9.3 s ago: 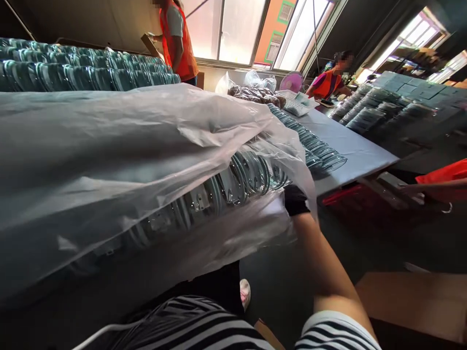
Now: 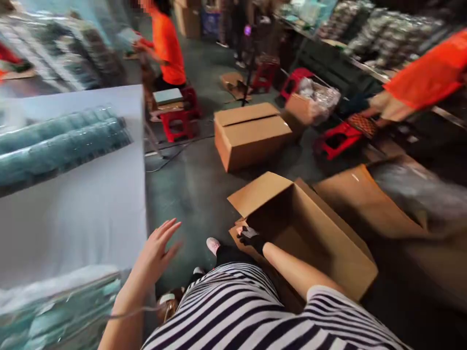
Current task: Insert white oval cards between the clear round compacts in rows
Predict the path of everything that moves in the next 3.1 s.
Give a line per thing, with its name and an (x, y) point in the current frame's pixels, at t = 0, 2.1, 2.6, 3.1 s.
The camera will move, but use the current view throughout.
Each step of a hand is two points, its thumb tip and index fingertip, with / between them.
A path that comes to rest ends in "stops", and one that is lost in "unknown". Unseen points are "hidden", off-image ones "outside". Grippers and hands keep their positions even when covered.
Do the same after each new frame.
open brown cardboard box: (306, 236) hidden (307, 110) (267, 95)

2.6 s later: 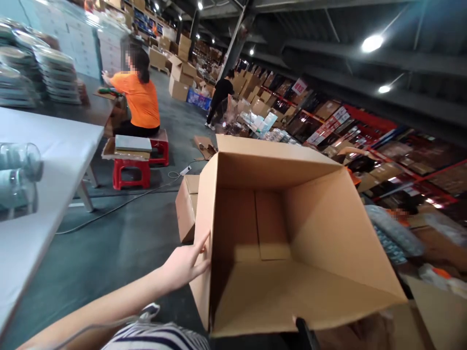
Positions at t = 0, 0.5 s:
open brown cardboard box: (277, 243) (236, 190)
left hand: (207, 264)/(209, 232) (214, 206)/(213, 199)

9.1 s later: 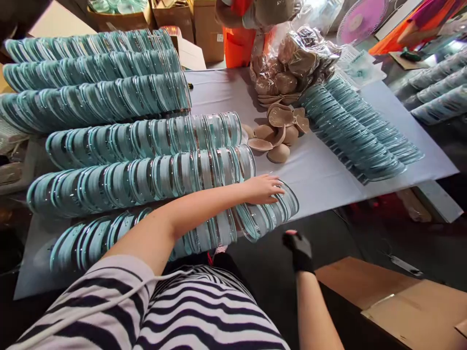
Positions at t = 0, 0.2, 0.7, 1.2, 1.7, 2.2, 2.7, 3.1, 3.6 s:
row of clear round compacts: (179, 233) (184, 233) (201, 218) (181, 221) (179, 222) (137, 242) (128, 243) (140, 243) (143, 242)
left hand: (276, 200)/(284, 194) (260, 201)/(274, 192) (68, 255)/(58, 249) (41, 252)/(48, 246) (45, 250)/(58, 246) (38, 242)/(63, 218) (48, 239)/(65, 217) (41, 241)/(64, 217) (36, 242)/(63, 216)
right hand: (283, 222)/(280, 229) (306, 200)/(301, 193) unknown

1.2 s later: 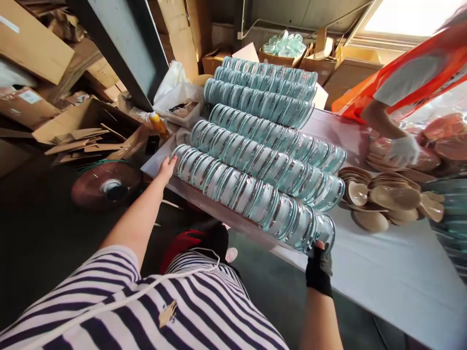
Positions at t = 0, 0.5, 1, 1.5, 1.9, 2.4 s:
row of clear round compacts: (247, 197) (247, 196) (232, 182) (224, 180) (229, 185) (232, 186)
left hand: (177, 155)/(176, 155) (180, 155)/(180, 158) (183, 149)/(192, 147) stops
right hand: (317, 239)/(312, 235) (320, 241)/(320, 242) (208, 154)/(211, 160) (195, 152)/(200, 153) (194, 150)/(198, 152) (189, 150)/(194, 150)

